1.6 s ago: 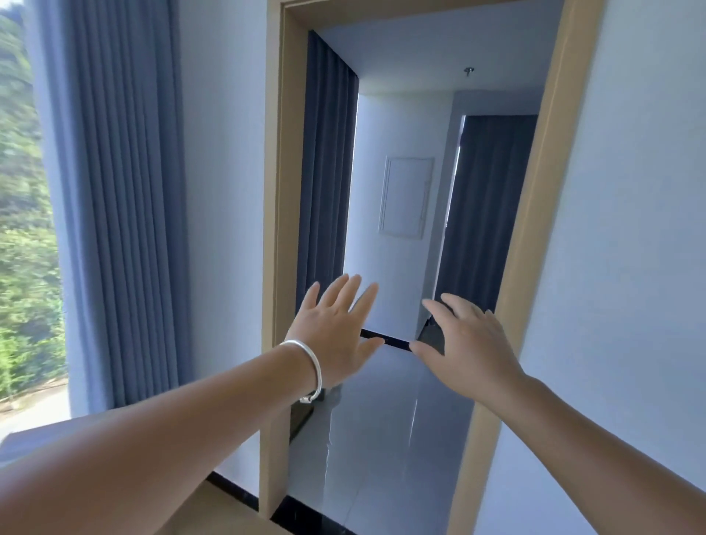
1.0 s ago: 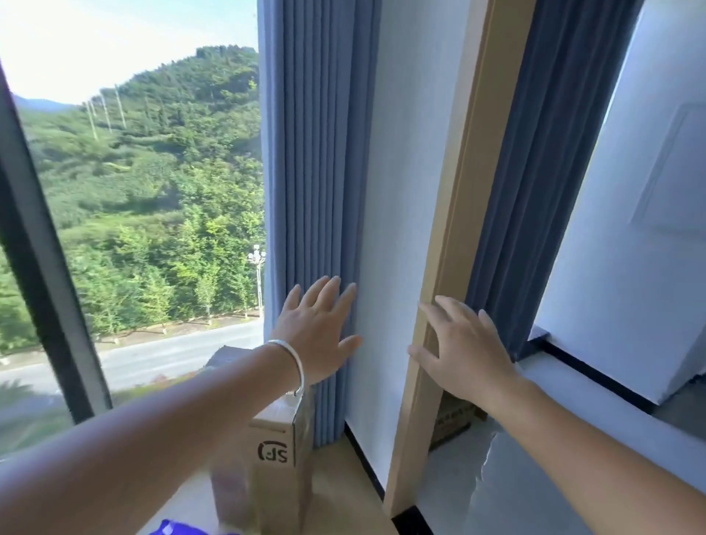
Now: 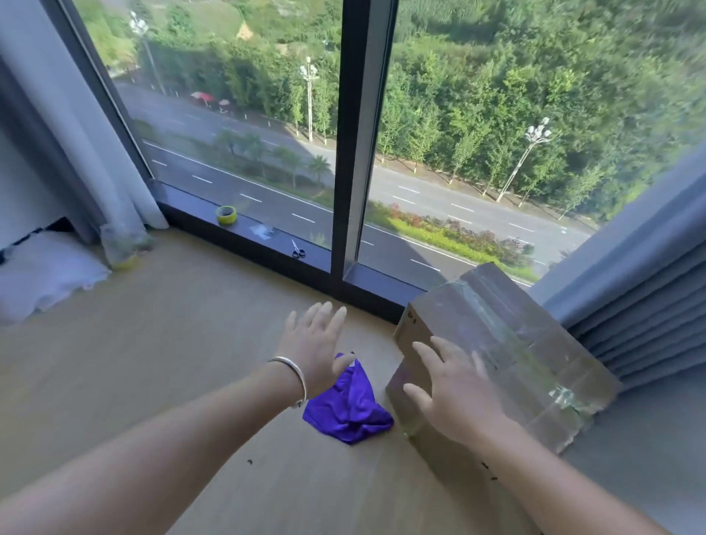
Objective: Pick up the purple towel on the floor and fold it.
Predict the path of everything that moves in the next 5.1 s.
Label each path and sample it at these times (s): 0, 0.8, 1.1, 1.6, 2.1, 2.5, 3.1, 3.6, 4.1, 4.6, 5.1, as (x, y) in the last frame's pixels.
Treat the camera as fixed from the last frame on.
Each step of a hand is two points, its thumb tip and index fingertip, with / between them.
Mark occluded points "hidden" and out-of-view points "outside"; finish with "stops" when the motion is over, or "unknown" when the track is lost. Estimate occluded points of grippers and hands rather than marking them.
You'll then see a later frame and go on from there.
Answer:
purple towel: (347, 406) (347, 406) (347, 406) (316, 379) (298, 374) (264, 366) (112, 347) (46, 413) (176, 515) outside (227, 509)
left hand: (351, 349)/(342, 302) (326, 397)/(319, 386) (322, 412)/(315, 404) (318, 399)/(312, 392) (300, 391)/(298, 393) (243, 382)/(244, 382) (56, 391)/(60, 390) outside outside outside (198, 523)/(190, 514)
right hand: (404, 377)/(413, 335) (348, 383)/(348, 366) (349, 387)/(351, 374) (348, 362)/(345, 353) (326, 344)/(328, 344) (291, 330)/(290, 332) (162, 294)/(160, 296) (140, 337)/(138, 343) (285, 458)/(286, 459) (288, 467)/(288, 471) (250, 438)/(245, 432)

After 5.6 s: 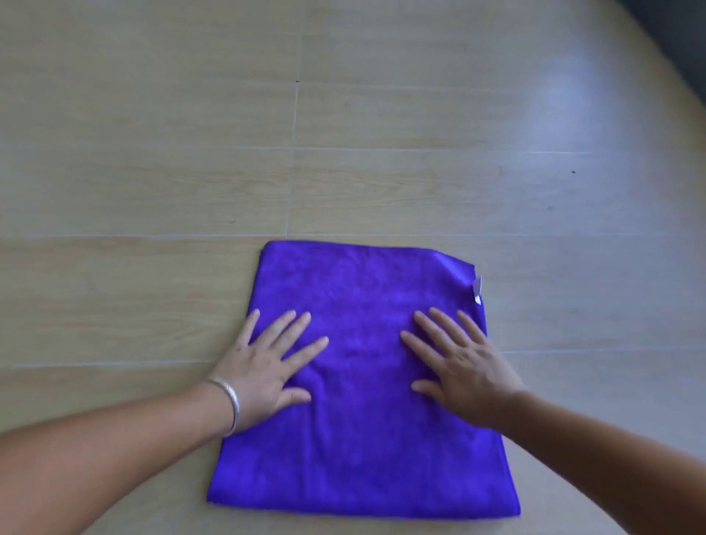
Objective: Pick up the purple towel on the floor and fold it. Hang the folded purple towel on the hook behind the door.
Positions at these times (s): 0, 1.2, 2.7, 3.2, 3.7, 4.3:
purple towel: (364, 381) (373, 104) hidden hidden hidden hidden
left hand: (310, 386)/(321, 332) (57, 81)/(44, 79) unknown
right hand: (413, 377)/(409, 330) (682, 13)/(660, 41) unknown

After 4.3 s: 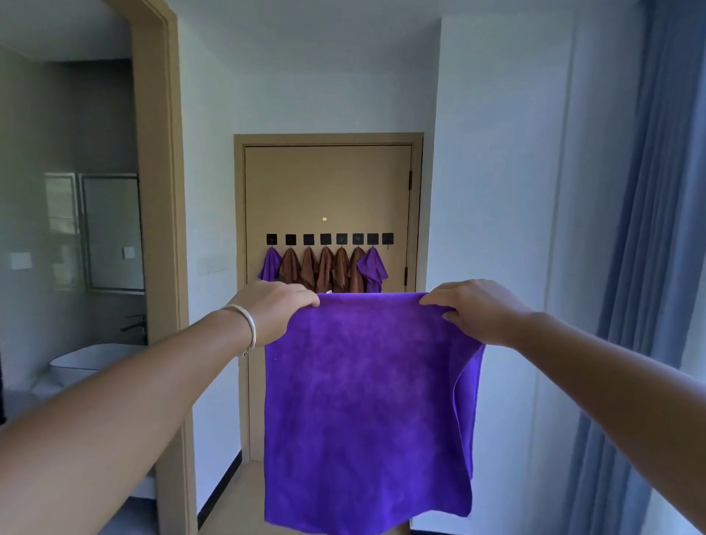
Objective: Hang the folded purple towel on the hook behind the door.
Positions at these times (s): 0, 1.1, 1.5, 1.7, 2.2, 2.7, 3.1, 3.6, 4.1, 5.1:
purple towel: (370, 408) (364, 298) (366, 294) (364, 285) (364, 272) (381, 270) (384, 264) (383, 272) (385, 269) (388, 264)
left hand: (279, 306)/(319, 299) (322, 269)/(342, 266) (336, 265)/(349, 264) (341, 260)/(349, 261) (356, 252)/(355, 254) (371, 251)/(381, 249) (375, 247)/(379, 245) (383, 255)/(384, 253) (381, 262)/(383, 260) (369, 262)/(371, 256)
right hand: (446, 307)/(418, 302) (398, 265)/(386, 264) (395, 263)/(385, 263) (392, 259)/(385, 259) (391, 251)/(390, 254) (401, 245)/(395, 244) (400, 241)/(396, 238) (397, 256)/(396, 251) (391, 260)/(392, 255) (373, 260)/(380, 256)

